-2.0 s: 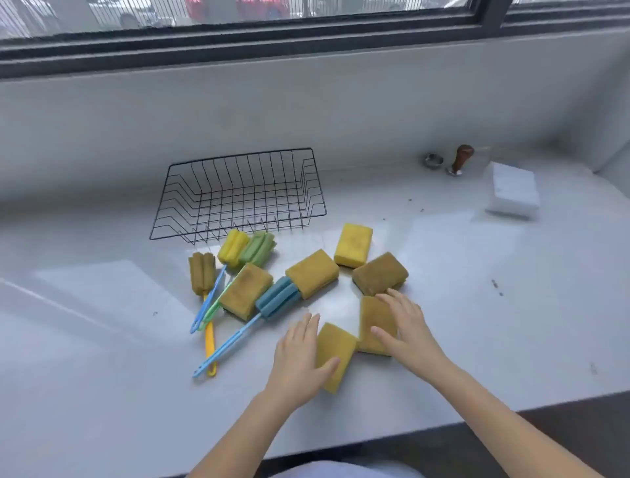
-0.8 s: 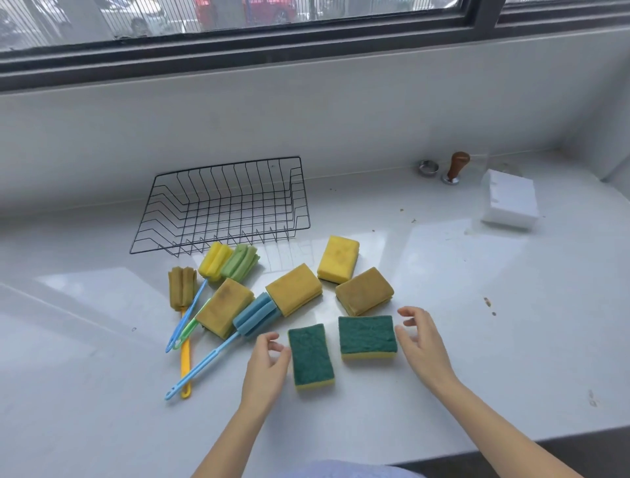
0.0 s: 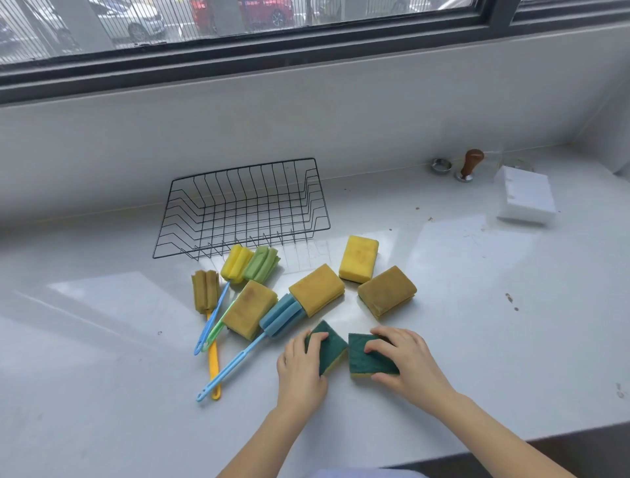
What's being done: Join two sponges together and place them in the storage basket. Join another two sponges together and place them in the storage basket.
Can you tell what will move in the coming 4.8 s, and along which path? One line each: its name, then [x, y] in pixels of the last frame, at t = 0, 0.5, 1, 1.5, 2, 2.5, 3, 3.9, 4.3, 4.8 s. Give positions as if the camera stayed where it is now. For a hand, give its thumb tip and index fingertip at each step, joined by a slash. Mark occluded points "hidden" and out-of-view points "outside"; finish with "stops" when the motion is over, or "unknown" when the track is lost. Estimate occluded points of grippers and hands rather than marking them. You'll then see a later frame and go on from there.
yellow and green sponge: [327, 348] [294, 350] [251, 317] [215, 219] [213, 202] [214, 203] stops
yellow and green sponge: [373, 356] [348, 346] [301, 311] [253, 212] [240, 199] [245, 200] stops
left hand: [314, 370]/[323, 330] [288, 368]/[288, 337] [239, 330]/[244, 307] [195, 233]/[208, 217] [200, 214]/[209, 202] [208, 219]/[217, 205] [230, 228]/[218, 201] [240, 235]/[228, 209] [287, 304]/[285, 273] [326, 301]/[320, 265]
right hand: [370, 378]/[366, 351] [352, 359]/[347, 337] [305, 323]/[296, 302] [256, 221]/[249, 204] [241, 204]/[233, 192] [248, 205]/[238, 190] [240, 225]/[238, 194] [242, 225]/[244, 199] [322, 301]/[323, 272] [363, 306]/[355, 273]

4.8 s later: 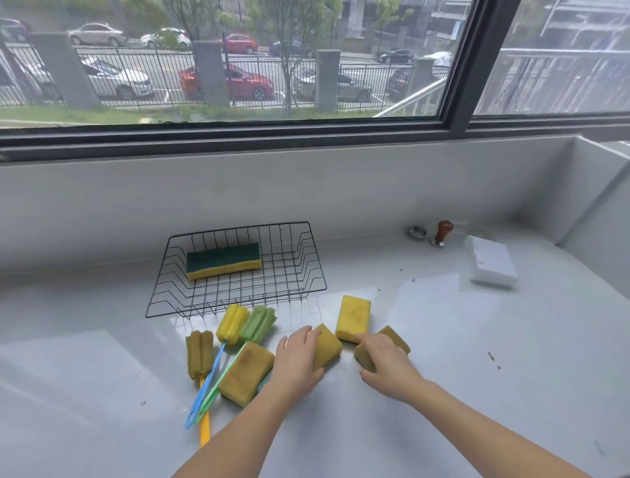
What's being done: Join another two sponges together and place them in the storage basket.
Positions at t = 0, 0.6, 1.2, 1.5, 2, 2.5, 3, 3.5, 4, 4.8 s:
yellow and green sponge: [321, 347] [325, 382] [337, 382] [336, 378] [345, 386] [349, 393] [351, 392] [337, 381] [266, 314] [234, 255]
brownish yellow and green sponge: [384, 347] [400, 359] [402, 365] [405, 371] [394, 380] [380, 390] [380, 390] [371, 379] [308, 312] [274, 251]
left hand: [326, 363]/[319, 326] [335, 391]/[345, 351] [349, 396]/[329, 359] [338, 393]/[322, 359] [354, 404]/[346, 365] [347, 396]/[349, 381] [348, 399]/[348, 381] [328, 391]/[336, 368] [261, 323]/[267, 303] [233, 258]/[238, 241]
right hand: [363, 368]/[353, 334] [400, 387]/[379, 368] [411, 361]/[403, 336] [430, 371]/[420, 350] [403, 399]/[389, 363] [392, 389]/[380, 377] [395, 387]/[383, 380] [379, 387]/[369, 367] [307, 319]/[302, 301] [280, 250]/[270, 238]

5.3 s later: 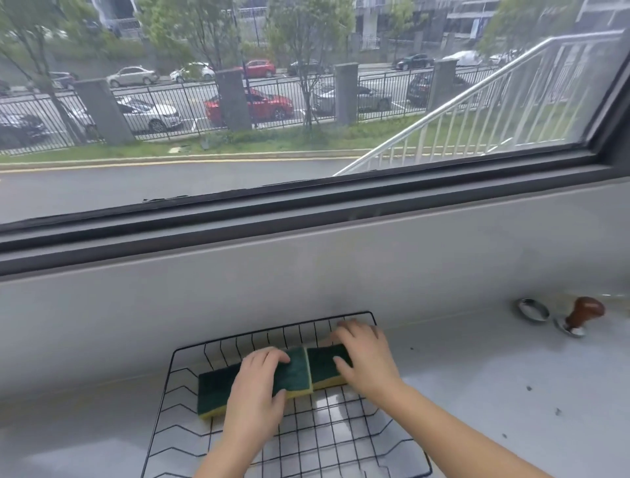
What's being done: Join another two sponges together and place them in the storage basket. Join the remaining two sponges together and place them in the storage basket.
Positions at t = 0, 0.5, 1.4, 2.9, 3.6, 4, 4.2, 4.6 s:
yellow and green sponge: [288, 374] [343, 356] [334, 361] stops
brownish yellow and green sponge: [332, 366] [337, 382] stops
left hand: [284, 388]/[291, 359] [334, 363]/[343, 339] outside outside outside outside outside outside
right hand: [335, 357]/[331, 335] [374, 358]/[363, 321] outside/[445, 467] outside outside outside outside outside

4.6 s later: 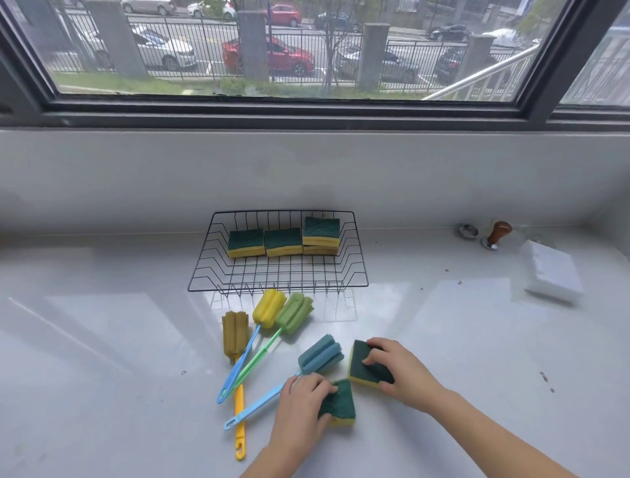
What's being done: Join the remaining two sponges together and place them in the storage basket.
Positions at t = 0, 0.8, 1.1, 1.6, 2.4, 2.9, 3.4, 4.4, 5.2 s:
yellow and green sponge: [335, 402] [330, 388] [328, 389] [328, 393] [277, 316] [228, 277] [217, 236] [250, 232] [242, 228]
bright yellow and green sponge: [370, 365] [371, 374] [372, 374] [374, 379] [334, 339] [285, 293] [265, 234] [277, 229] [277, 228]
left hand: [330, 412]/[337, 388] [325, 401]/[332, 375] [325, 406]/[331, 376] [327, 407]/[332, 380] [271, 332]/[271, 305] [219, 287]/[222, 265] [211, 245]/[211, 220] [241, 231]/[252, 212] [257, 239]/[247, 209]
right hand: [382, 380]/[367, 363] [383, 385]/[369, 373] [381, 382]/[369, 374] [386, 394]/[374, 373] [341, 354]/[339, 328] [288, 305]/[285, 289] [273, 243]/[262, 228] [283, 234]/[273, 225] [278, 237]/[271, 225]

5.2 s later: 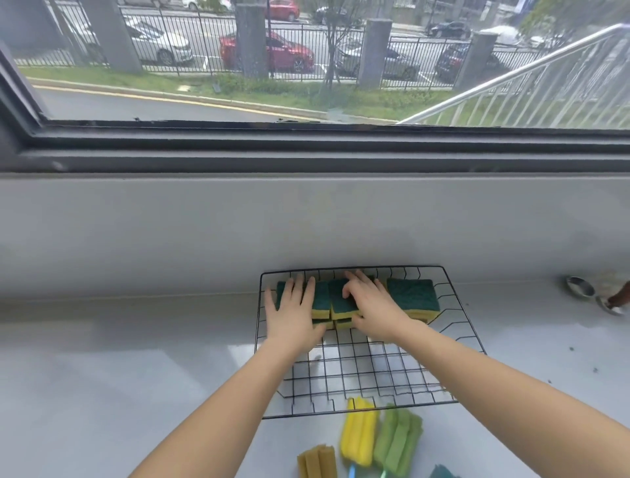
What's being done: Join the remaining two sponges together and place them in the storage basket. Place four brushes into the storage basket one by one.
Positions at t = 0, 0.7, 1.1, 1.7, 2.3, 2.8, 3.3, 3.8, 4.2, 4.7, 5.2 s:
blue sponge brush: [443, 473] [443, 473] [443, 473] outside [448, 446] [367, 358] [344, 351] [366, 411] stops
green sponge brush: [386, 468] [386, 468] [386, 468] outside [408, 475] [351, 394] [337, 393] [361, 443] stops
yellow sponge brush with blue handle: [353, 464] [353, 464] [353, 464] [353, 464] [353, 464] [353, 464] [353, 464] [353, 464] [353, 464] outside [430, 375]
brown sponge brush with orange handle: [319, 468] [319, 468] [319, 468] [319, 468] [319, 468] [319, 468] [319, 468] [319, 468] outside outside [380, 332]
left hand: [328, 318]/[311, 273] [355, 437]/[341, 374] outside outside outside [417, 396]/[416, 372] [372, 372]/[393, 367] [329, 446]/[334, 439] outside outside [396, 350]/[409, 366]
right hand: [355, 312]/[344, 294] [422, 405]/[404, 379] outside outside [459, 462]/[435, 458] [381, 358]/[355, 353] [358, 354]/[336, 342] [387, 388]/[370, 389] outside outside [424, 392]/[417, 390]

